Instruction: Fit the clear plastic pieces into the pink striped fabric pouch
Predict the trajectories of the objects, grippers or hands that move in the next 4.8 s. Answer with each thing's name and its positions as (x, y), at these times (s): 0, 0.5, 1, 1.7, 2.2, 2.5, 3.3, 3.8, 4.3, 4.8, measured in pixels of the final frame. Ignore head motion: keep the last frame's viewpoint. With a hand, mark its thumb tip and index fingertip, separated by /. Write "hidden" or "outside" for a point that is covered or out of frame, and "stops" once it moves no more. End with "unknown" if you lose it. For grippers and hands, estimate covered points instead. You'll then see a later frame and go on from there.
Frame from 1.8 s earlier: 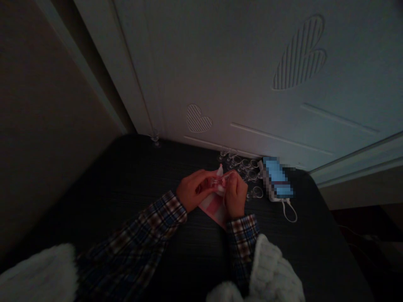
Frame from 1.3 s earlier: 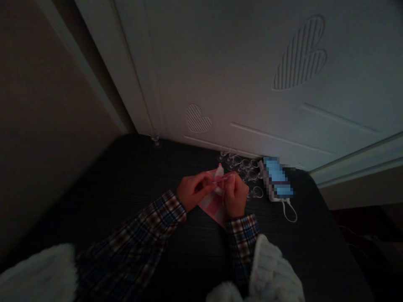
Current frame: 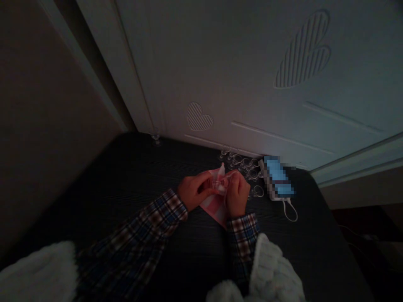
pink and white striped cloth: (217, 200) (217, 200) (218, 199) (218, 199) (217, 200) (217, 198) (215, 198) (218, 200) (214, 190) (213, 190)
clear plastic piece: (217, 181) (217, 182) (217, 180) (217, 181) (217, 182) (217, 181) (216, 180) (218, 181) (211, 172) (212, 170)
left hand: (218, 190)/(213, 187) (218, 189)/(215, 182) (219, 187)/(217, 177) (219, 190)/(219, 179) (218, 190)/(221, 180) (218, 190)/(215, 188) (216, 183)/(213, 189) (220, 193)/(218, 183) (210, 175)/(208, 172) (209, 172)/(209, 169)
right hand: (235, 174)/(224, 183) (233, 174)/(224, 182) (234, 174)/(226, 182) (234, 175)/(225, 182) (236, 174)/(225, 181) (235, 175)/(224, 182) (233, 176)/(223, 182) (237, 173)/(226, 180) (226, 174)/(228, 165) (224, 174)/(224, 173)

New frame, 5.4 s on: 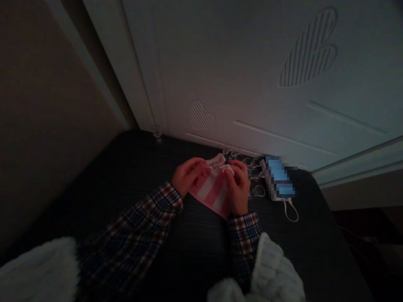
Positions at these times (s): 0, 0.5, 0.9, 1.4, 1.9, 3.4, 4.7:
clear plastic piece: (212, 166) (214, 167) (214, 172) (212, 172) (215, 172) (216, 174) (214, 175)
left hand: (206, 166)/(207, 165) (208, 168)/(208, 164) (215, 180)/(217, 170) (207, 168)/(211, 170) (212, 178)/(214, 168) (215, 179)/(212, 175) (214, 182)/(210, 177)
right hand: (228, 172)/(225, 170) (225, 173)/(223, 175) (231, 170)/(227, 174) (224, 174)/(223, 179) (231, 170)/(227, 176) stops

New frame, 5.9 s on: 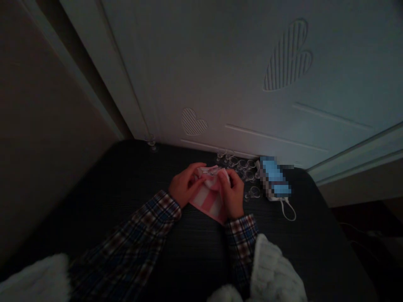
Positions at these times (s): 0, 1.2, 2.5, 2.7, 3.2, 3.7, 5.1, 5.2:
left hand: (206, 180)/(205, 166) (210, 183)/(204, 186) (208, 179)/(207, 175) (207, 179)/(207, 172) (209, 181)/(207, 176) (210, 184)/(209, 173) stops

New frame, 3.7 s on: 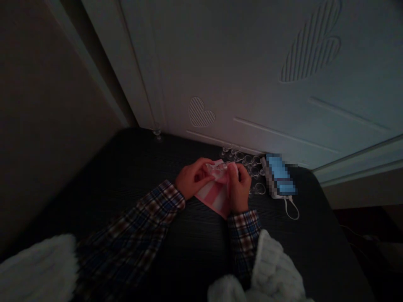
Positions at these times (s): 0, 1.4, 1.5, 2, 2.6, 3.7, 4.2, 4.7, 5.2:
left hand: (214, 177)/(214, 166) (216, 177)/(213, 168) (216, 180)/(212, 167) (208, 167)/(204, 179) (211, 171)/(210, 174) (209, 168)/(211, 175) (215, 178)/(213, 172) (212, 171)/(213, 163) (210, 170)/(208, 178)

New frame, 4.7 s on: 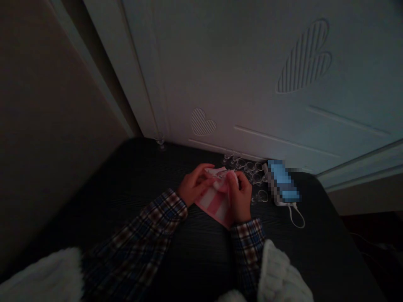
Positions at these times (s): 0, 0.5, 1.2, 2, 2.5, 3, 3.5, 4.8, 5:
left hand: (214, 179)/(215, 170) (213, 178)/(211, 186) (215, 180)/(213, 182) (216, 182)/(213, 183) (216, 181)/(214, 170) (212, 177)/(211, 182) (218, 184)/(215, 178) (216, 185)/(219, 176) (216, 184)/(216, 180)

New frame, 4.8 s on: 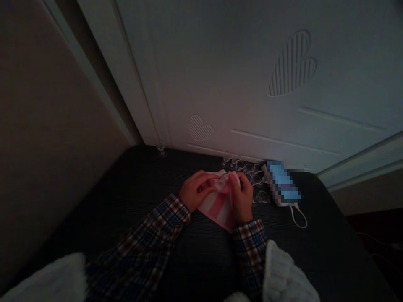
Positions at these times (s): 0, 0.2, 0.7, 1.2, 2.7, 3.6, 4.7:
clear plastic piece: (219, 180) (219, 181) (217, 181) (215, 185) (213, 182) (215, 182) (212, 183)
left hand: (216, 188)/(219, 179) (217, 187)/(216, 183) (215, 185)/(215, 180) (215, 188)/(214, 188) (216, 187)/(213, 184) (215, 186)/(214, 185) (214, 186)/(213, 181)
right hand: (233, 177)/(229, 182) (232, 178)/(228, 182) (229, 179)/(227, 183) (223, 183)/(219, 185) (225, 181)/(223, 185) (223, 183)/(222, 187) (235, 177)/(225, 173)

